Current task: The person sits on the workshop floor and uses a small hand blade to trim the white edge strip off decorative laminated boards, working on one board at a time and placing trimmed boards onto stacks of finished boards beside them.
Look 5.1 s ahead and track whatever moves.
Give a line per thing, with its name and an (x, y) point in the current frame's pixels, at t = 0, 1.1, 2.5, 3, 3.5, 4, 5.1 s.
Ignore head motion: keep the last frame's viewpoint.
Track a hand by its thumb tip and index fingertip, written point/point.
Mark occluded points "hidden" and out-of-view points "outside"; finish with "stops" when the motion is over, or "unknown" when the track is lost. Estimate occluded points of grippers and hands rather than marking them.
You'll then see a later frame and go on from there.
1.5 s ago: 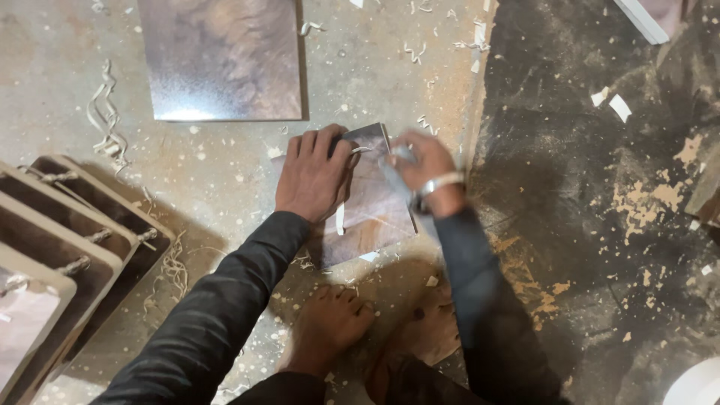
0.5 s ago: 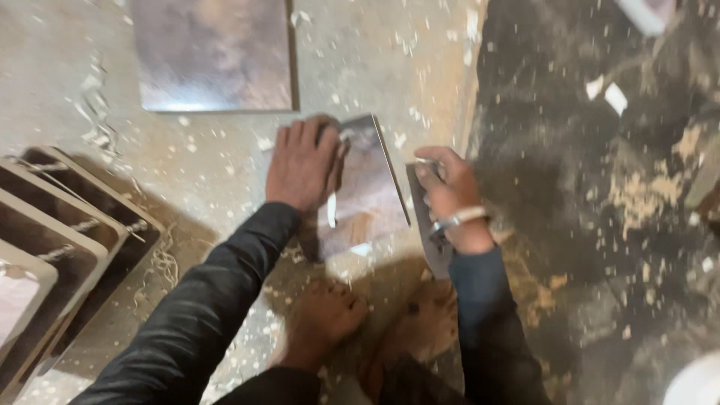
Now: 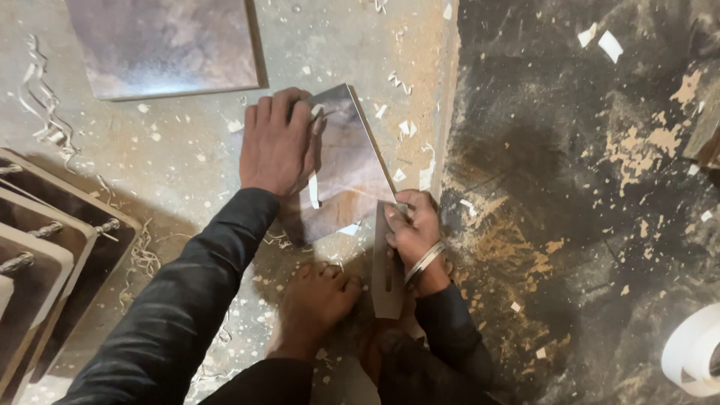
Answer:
flat slotted metal blade: (388, 261) (397, 198) (415, 130) (412, 106) stops
right hand: (387, 207)/(397, 195) (377, 176)/(394, 178) (424, 93)/(423, 97) (430, 117)/(442, 95) (404, 167)/(403, 147) (389, 158)/(393, 140) (393, 136)/(387, 139)

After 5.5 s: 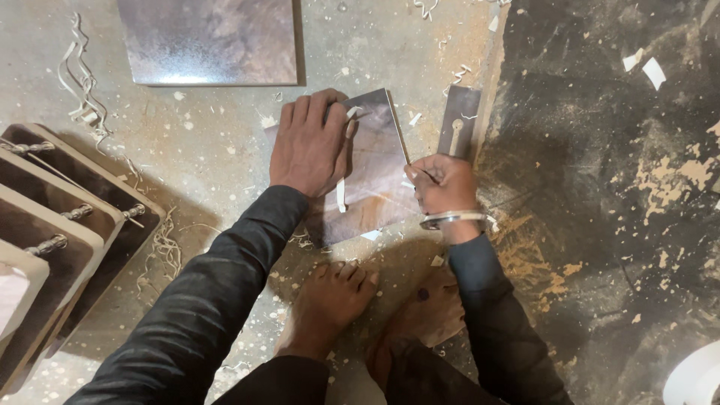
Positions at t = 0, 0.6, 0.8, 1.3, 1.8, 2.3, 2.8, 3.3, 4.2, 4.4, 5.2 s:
marbled laminated board with dangling strip: (351, 171) (350, 168) (351, 170) (348, 169) (350, 171) (350, 176) (365, 188) (364, 188) (346, 184) (348, 181) (118, 34)
left hand: (351, 128)/(342, 116) (352, 128)/(342, 116) (355, 132)/(344, 118) (353, 132)/(342, 118) (352, 130)/(342, 114) (352, 127)/(341, 114) (354, 126)/(343, 108) (357, 123)/(345, 110) (353, 123)/(344, 105) (333, 106)/(320, 91) outside/(85, 13)
right hand: (408, 169)/(408, 170) (397, 139)/(399, 147) (384, 94)/(387, 103) (374, 68)/(379, 79) (368, 56)/(373, 72) (390, 114)/(392, 119) (408, 173)/(412, 180) (410, 166)/(412, 174) (402, 218)/(402, 216) (412, 205)/(408, 191) (359, 133)/(363, 44)

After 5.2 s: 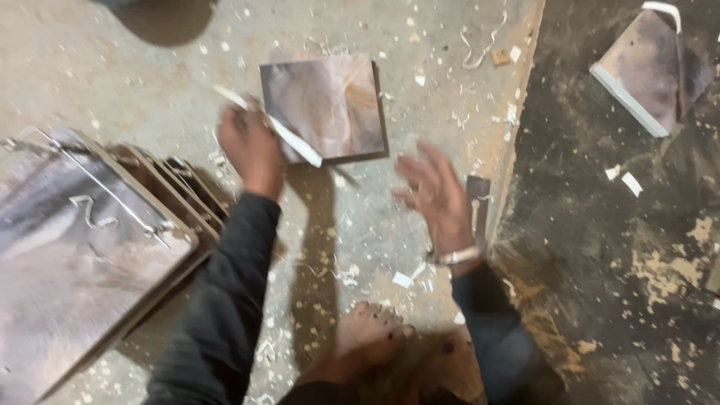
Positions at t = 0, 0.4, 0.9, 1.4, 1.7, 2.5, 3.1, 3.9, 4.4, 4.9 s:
flat slotted metal blade: (477, 211) (475, 212) (446, 224) (548, 241) (543, 313) (456, 272) (481, 225) (448, 249) stops
left hand: (248, 91)/(259, 104) (356, 177)/(350, 178) (404, 204)/(395, 190) (452, 230)/(510, 148) (478, 341)/(581, 257) (440, 263)/(449, 245) (458, 208)/(497, 169) (423, 247)/(429, 235) (426, 229)/(426, 231) (420, 236)/(423, 235)
right hand: (422, 191)/(424, 141) (447, 230)/(483, 206) (445, 229)/(456, 223) (595, 266)/(612, 239) (567, 328)/(583, 301) (470, 294)/(473, 268) (498, 232)/(501, 213) (435, 276)/(471, 247) (421, 280)/(462, 259) (424, 281)/(464, 255)

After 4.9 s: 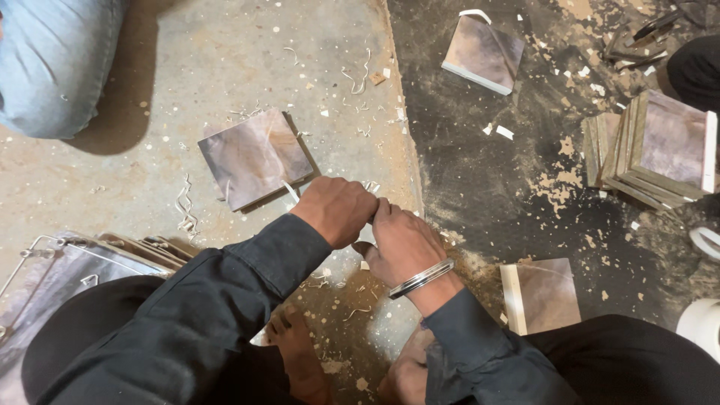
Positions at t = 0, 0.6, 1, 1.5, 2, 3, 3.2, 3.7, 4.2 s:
flat slotted metal blade: (372, 216) (372, 218) (376, 218) (372, 223) (371, 224) (370, 226) (370, 226) (374, 228) (374, 230)
right hand: (367, 245)/(387, 217) (370, 240)/(384, 208) (382, 233)/(388, 198) (379, 233)/(386, 209) (373, 241)/(383, 221) stops

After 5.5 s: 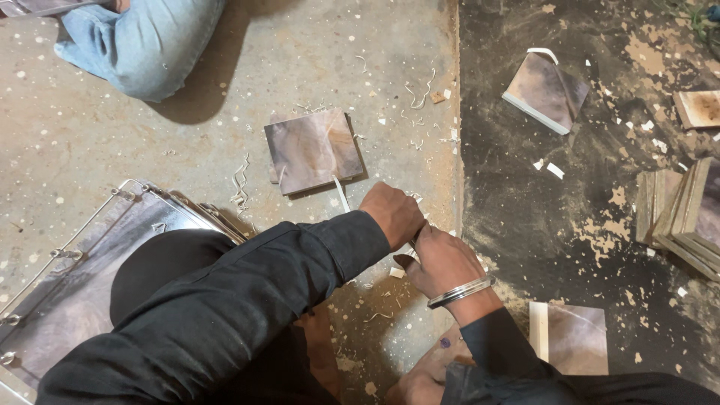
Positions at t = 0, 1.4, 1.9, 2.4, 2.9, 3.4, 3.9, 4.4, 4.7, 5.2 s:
flat slotted metal blade: (414, 242) (413, 241) (415, 238) (461, 201) (527, 229) (484, 226) (478, 221) (530, 200) (596, 262) outside
marbled laminated board with white edge strip: (569, 339) (569, 339) (569, 339) (569, 339) (569, 339) (569, 339) (569, 339) (569, 339) (569, 339) (571, 364)
left hand: (410, 225)/(401, 229) (407, 225)/(399, 229) (410, 221)/(402, 226) (442, 205)/(435, 189) (452, 229)/(450, 192) (452, 233)/(450, 226) (448, 213)/(443, 213) (455, 219)/(448, 197) (462, 263)/(460, 248) (528, 346)/(521, 310)
right hand: (403, 258)/(420, 241) (400, 256)/(420, 240) (409, 254)/(427, 238) (483, 212)/(477, 202) (555, 240)/(550, 225) (508, 233)/(512, 222) (481, 240)/(479, 219) (541, 224)/(528, 208) (577, 271)/(573, 275) (613, 396)/outside

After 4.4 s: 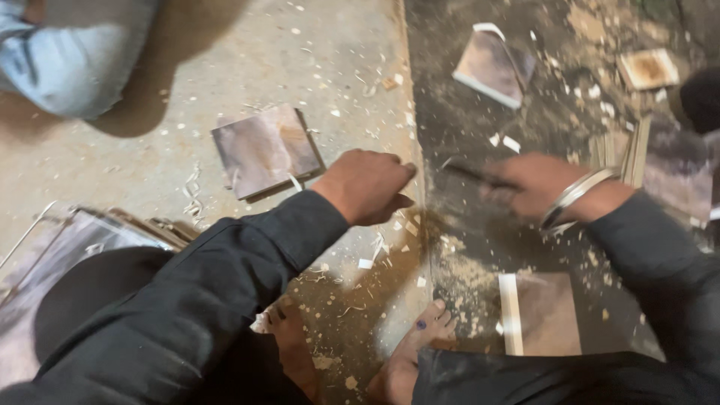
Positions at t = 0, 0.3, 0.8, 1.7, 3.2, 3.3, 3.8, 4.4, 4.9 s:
flat slotted metal blade: (478, 175) (550, 229) (601, 374) (439, 212) (396, 303) (390, 327) (389, 318) (404, 282) (411, 293)
marbled laminated board with white edge strip: (540, 314) (540, 314) (539, 331) (399, 223) (353, 219) stops
left hand: (406, 202)/(398, 182) (425, 245)/(423, 231) (500, 318)/(492, 284) (383, 223)/(383, 181) (367, 217)/(339, 181) (372, 223)/(348, 183) (372, 220)/(349, 185) (371, 223)/(352, 187) (369, 225)/(349, 190)
right hand: (490, 197)/(478, 183) (533, 239)/(531, 244) (583, 353)/(587, 365) (420, 199)/(430, 204) (395, 284)/(386, 289) (393, 290)/(385, 289) (393, 281)/(395, 274) (397, 273)/(398, 263) (400, 290)/(396, 288)

